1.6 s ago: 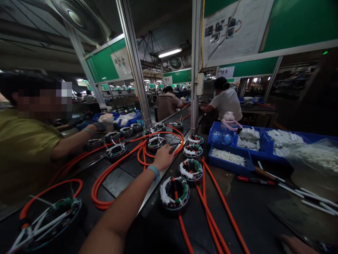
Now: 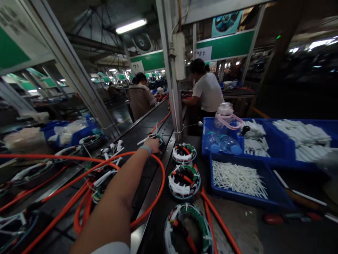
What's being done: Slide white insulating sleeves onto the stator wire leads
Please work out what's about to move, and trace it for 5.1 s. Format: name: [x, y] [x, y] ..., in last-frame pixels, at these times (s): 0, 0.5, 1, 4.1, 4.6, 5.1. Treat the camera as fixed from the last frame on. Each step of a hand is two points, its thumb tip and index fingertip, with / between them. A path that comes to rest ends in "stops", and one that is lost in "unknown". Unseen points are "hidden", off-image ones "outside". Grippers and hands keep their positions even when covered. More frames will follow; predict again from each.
stator with loose sleeved leads and orange cable: [155, 140] [149, 136] hidden hidden hidden hidden
left hand: [161, 140]/[160, 139] [143, 123]/[152, 125] unknown

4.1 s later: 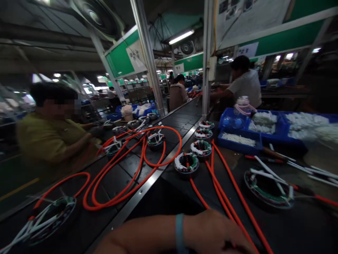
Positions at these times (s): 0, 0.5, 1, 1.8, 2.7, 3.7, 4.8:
stator with loose sleeved leads and orange cable: [268, 188] [258, 187] [254, 187] [256, 184] [259, 186] [259, 186] [261, 182]
left hand: outside/[250, 252] [275, 217]/[269, 192] [266, 208]/[270, 196] [266, 203]/[270, 193] [268, 209]/[279, 197] [270, 206]/[271, 199] [267, 198]/[278, 201]

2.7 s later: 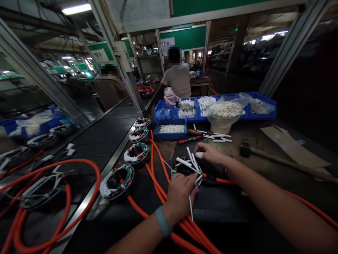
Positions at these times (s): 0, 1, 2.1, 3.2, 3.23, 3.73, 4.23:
left hand: [196, 189]/[200, 175] [196, 187]/[195, 182] [192, 183]/[198, 182] [182, 190]/[183, 174] [183, 191]/[183, 175] [196, 186]/[193, 183] [195, 179]/[200, 180]
right hand: [198, 156]/[195, 154] [199, 183]/[197, 183] [229, 115]/[228, 111] outside outside/[239, 253] [216, 213]/[208, 207] [201, 190]/[204, 186]

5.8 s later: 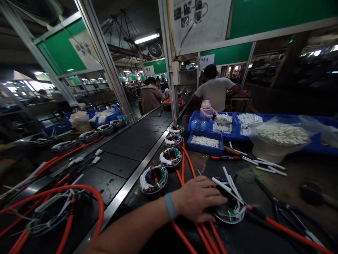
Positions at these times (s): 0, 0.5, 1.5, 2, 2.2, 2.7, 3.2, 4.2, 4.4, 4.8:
stator with loose sleeved leads and orange cable: [227, 204] [223, 198] [223, 197] [225, 199] [226, 198] [230, 203] stops
left hand: [221, 222]/[227, 202] [257, 240]/[232, 209] [217, 209]/[220, 202] [216, 215]/[229, 199] [212, 207]/[229, 196] [217, 216]/[230, 194] [220, 218]/[233, 197] [227, 220]/[239, 213] [228, 215]/[235, 212] [227, 217]/[234, 216]

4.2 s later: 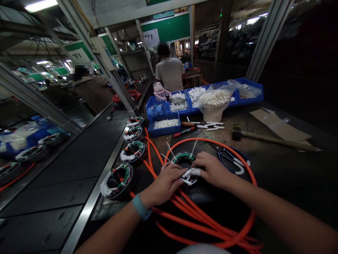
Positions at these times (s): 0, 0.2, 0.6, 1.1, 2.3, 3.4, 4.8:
left hand: [184, 183]/[193, 172] [186, 178]/[191, 174] [185, 180]/[190, 177] [189, 183]/[189, 178] [194, 189]/[189, 173] [196, 188]/[192, 171] [190, 187]/[186, 181]
right hand: [192, 171]/[193, 172] [195, 171]/[194, 171] [191, 182]/[182, 176] [212, 131]/[208, 131] [210, 175]/[196, 175] [203, 178]/[195, 166] [196, 175]/[193, 180]

